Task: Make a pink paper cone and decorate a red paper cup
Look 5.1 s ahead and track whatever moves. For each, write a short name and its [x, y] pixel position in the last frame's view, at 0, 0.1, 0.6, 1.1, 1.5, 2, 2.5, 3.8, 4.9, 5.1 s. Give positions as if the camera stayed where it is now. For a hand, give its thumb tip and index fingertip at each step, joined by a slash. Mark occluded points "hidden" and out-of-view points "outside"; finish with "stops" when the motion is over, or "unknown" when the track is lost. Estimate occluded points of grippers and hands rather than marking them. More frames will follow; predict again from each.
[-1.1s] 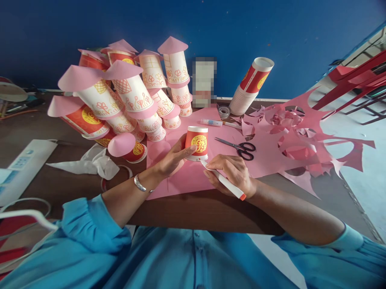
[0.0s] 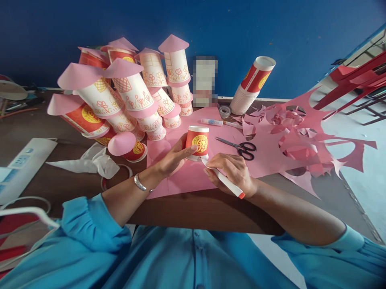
left hand: [200, 146]/[204, 132] [200, 146]/[204, 132] [200, 146]/[203, 130] [199, 144]/[203, 130] [199, 144]/[204, 132] [199, 145]/[203, 132] [200, 145]/[203, 134] [194, 140]/[196, 139] [194, 141]/[198, 139] [192, 140]/[194, 140]

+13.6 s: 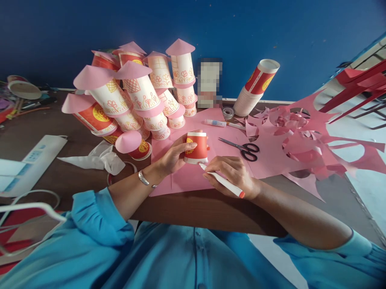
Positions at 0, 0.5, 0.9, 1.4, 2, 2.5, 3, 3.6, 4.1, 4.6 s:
left hand: [196, 144]/[206, 134] [196, 144]/[206, 134] [192, 140]/[200, 127] [196, 141]/[202, 132] [195, 142]/[204, 134] [196, 143]/[206, 132] [194, 141]/[201, 128] unknown
right hand: [205, 173]/[207, 176] [209, 166]/[210, 173] [209, 170]/[207, 173] [206, 174]/[206, 175] [205, 174]/[207, 176] [205, 171]/[207, 174] [208, 171]/[209, 176] [205, 175]/[206, 177] stops

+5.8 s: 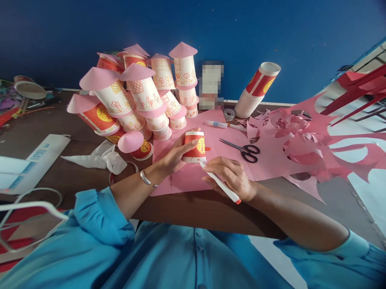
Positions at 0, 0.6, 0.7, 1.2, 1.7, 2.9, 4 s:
white marker with red end: [221, 184] [226, 182] [226, 182] [228, 178] [230, 175] stops
right hand: [203, 177]/[202, 172] [207, 177]/[204, 170] [207, 177]/[205, 169] [209, 172]/[208, 168] [211, 168]/[211, 166] [211, 166]/[211, 169] [211, 164]/[211, 168]

